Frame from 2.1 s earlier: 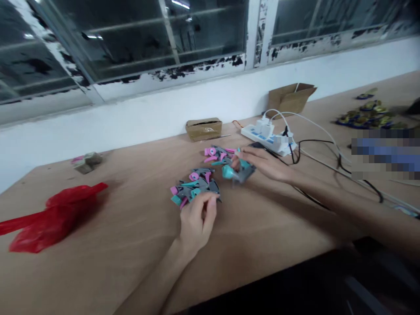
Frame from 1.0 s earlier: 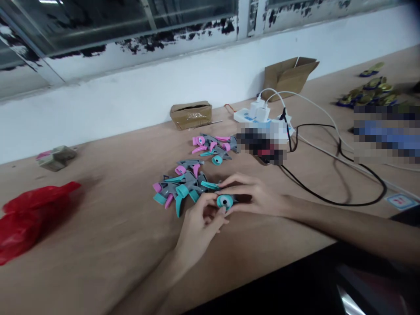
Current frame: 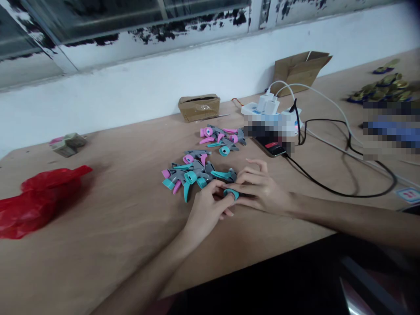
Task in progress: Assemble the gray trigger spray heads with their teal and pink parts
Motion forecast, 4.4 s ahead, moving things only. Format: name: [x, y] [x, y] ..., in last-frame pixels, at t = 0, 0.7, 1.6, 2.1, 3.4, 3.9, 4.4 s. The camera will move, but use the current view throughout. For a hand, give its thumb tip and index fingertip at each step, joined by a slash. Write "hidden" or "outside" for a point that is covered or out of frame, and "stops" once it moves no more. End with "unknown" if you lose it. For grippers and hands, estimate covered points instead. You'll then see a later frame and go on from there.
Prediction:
gray spray head with teal collar and trigger: [229, 188] [236, 188] [238, 180] [238, 188] [237, 189] [233, 183] hidden
white ring gasket: hidden hidden [238, 184] [240, 191] [238, 193] hidden hidden
left hand: [235, 195]/[233, 192] [231, 196]/[229, 190] [231, 184]/[235, 191] [231, 194]/[228, 197] [235, 197]/[235, 199] [227, 191]/[229, 192] [223, 199]/[229, 196]
right hand: [235, 200]/[226, 190] [238, 196]/[233, 189] [241, 198]/[237, 180] [241, 205]/[235, 185] [240, 202]/[232, 186] [231, 194]/[228, 182] unknown

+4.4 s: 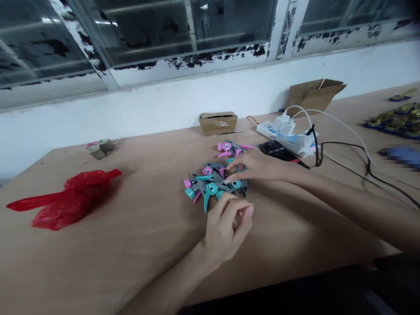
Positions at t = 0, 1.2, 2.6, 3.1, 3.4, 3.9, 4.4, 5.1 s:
gray spray head with pink collar and trigger: [213, 169] [268, 188] [269, 214] [265, 210] [266, 202] [267, 210] [268, 213] [266, 216]
white ring gasket: hidden [266, 183] hidden hidden [243, 194] [259, 206] [262, 209] [258, 212]
left hand: [248, 211]/[254, 209] [261, 219]/[264, 215] [254, 217]/[263, 210] [248, 213]/[252, 215] [239, 203]/[243, 205] [256, 208]/[256, 216] [255, 212]/[258, 212] [252, 217]/[253, 215]

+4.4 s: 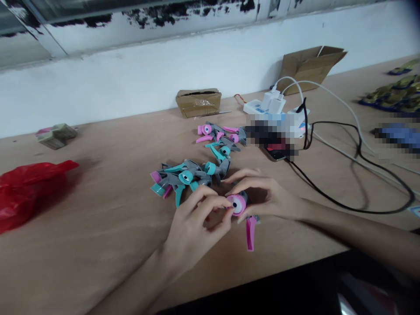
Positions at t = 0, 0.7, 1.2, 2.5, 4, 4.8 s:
gray spray head with pink collar and trigger: [243, 208] [242, 211] [242, 207] [195, 148] stops
gray spray head with teal collar and trigger: [223, 148] [223, 148] [223, 148] [219, 140] [236, 203] [231, 206]
left hand: [227, 210]/[229, 209] [224, 214]/[225, 213] [226, 209]/[231, 210] [226, 216]/[230, 226] [230, 212]/[233, 202] [232, 217]/[227, 205]
right hand: [241, 224]/[230, 199] [238, 228]/[227, 204] [235, 224]/[226, 199] [232, 156]/[220, 150] [238, 211]/[231, 198] [233, 218]/[228, 204]

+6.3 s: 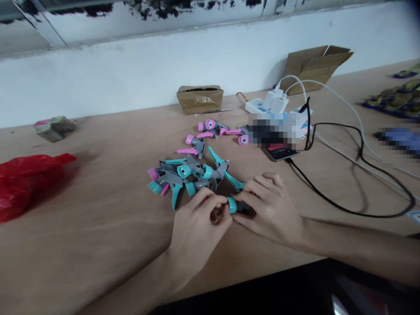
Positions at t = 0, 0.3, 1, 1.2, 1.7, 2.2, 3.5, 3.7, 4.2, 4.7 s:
gray spray head with teal collar and trigger: [238, 202] [237, 198] [235, 196] [234, 200] [233, 200] [234, 192] [229, 186] [229, 181] [235, 168] [235, 168]
white ring gasket: hidden hidden [231, 198] [231, 201] [231, 202] hidden [229, 189] [230, 182] [231, 171] [231, 171]
left hand: [222, 208]/[225, 209] [222, 207]/[227, 208] [222, 197]/[227, 204] [225, 204]/[227, 206] [226, 205]/[230, 202] [226, 200]/[224, 205] [229, 208]/[230, 193] [230, 209]/[228, 189] [228, 209]/[233, 210] [229, 212]/[234, 212]
right hand: [233, 207]/[239, 204] [231, 206]/[236, 198] [233, 209]/[231, 191] [232, 212]/[230, 196] [233, 212]/[231, 198] [233, 205]/[230, 192] [233, 198]/[225, 182] [232, 193]/[226, 177] [221, 158]/[220, 144] [208, 126]/[206, 119]

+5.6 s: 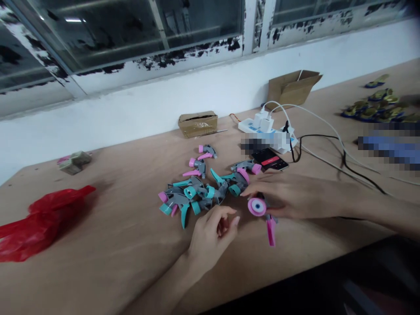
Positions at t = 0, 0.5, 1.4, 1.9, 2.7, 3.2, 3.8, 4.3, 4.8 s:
gray spray head with pink collar and trigger: [261, 210] [248, 223] [242, 225] [242, 221] [243, 223] [242, 222] [242, 224] [241, 217] [241, 214]
white ring gasket: [257, 207] hidden hidden hidden hidden hidden hidden hidden [226, 208]
left hand: [234, 221]/[235, 216] [234, 226]/[238, 224] [228, 224]/[229, 220] [236, 221]/[234, 215] [232, 224]/[233, 217] [231, 221]/[233, 218] [232, 228]/[233, 220] [226, 219]/[229, 224] [220, 210]/[222, 217]
right hand: [261, 211]/[244, 200] [244, 232]/[238, 220] [230, 232]/[229, 220] [231, 227]/[232, 216] [234, 227]/[235, 219] [232, 227]/[233, 219] [233, 228]/[234, 221] [233, 218]/[228, 207] [233, 225]/[231, 205]

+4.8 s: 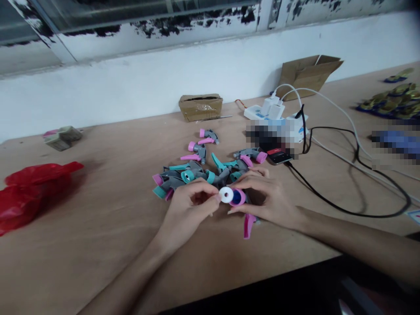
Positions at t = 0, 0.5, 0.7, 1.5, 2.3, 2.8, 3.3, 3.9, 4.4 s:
gray spray head with pink collar and trigger: [242, 201] [243, 205] [244, 206] [244, 208] [216, 156] stops
gray spray head with pink collar and trigger: [252, 157] [252, 157] [252, 157] [252, 157] [252, 157] [243, 157] [224, 209] [205, 196] [218, 197]
white ring gasket: [226, 194] [236, 201] [236, 202] hidden hidden hidden hidden hidden hidden
left hand: [219, 196]/[221, 203] [228, 203]/[221, 208] [226, 204]/[230, 202] [234, 206]/[231, 208] [210, 200]/[223, 203] [225, 213]/[234, 216] [229, 210]/[217, 180] [201, 181]/[202, 177] [208, 193]/[213, 182]
right hand: [232, 213]/[231, 191] [234, 217]/[229, 195] [235, 216]/[230, 195] [231, 211]/[231, 199] [217, 147]/[216, 144] [245, 159]/[232, 153] [219, 199]/[214, 179] [212, 211]/[207, 181] [224, 197]/[215, 185]

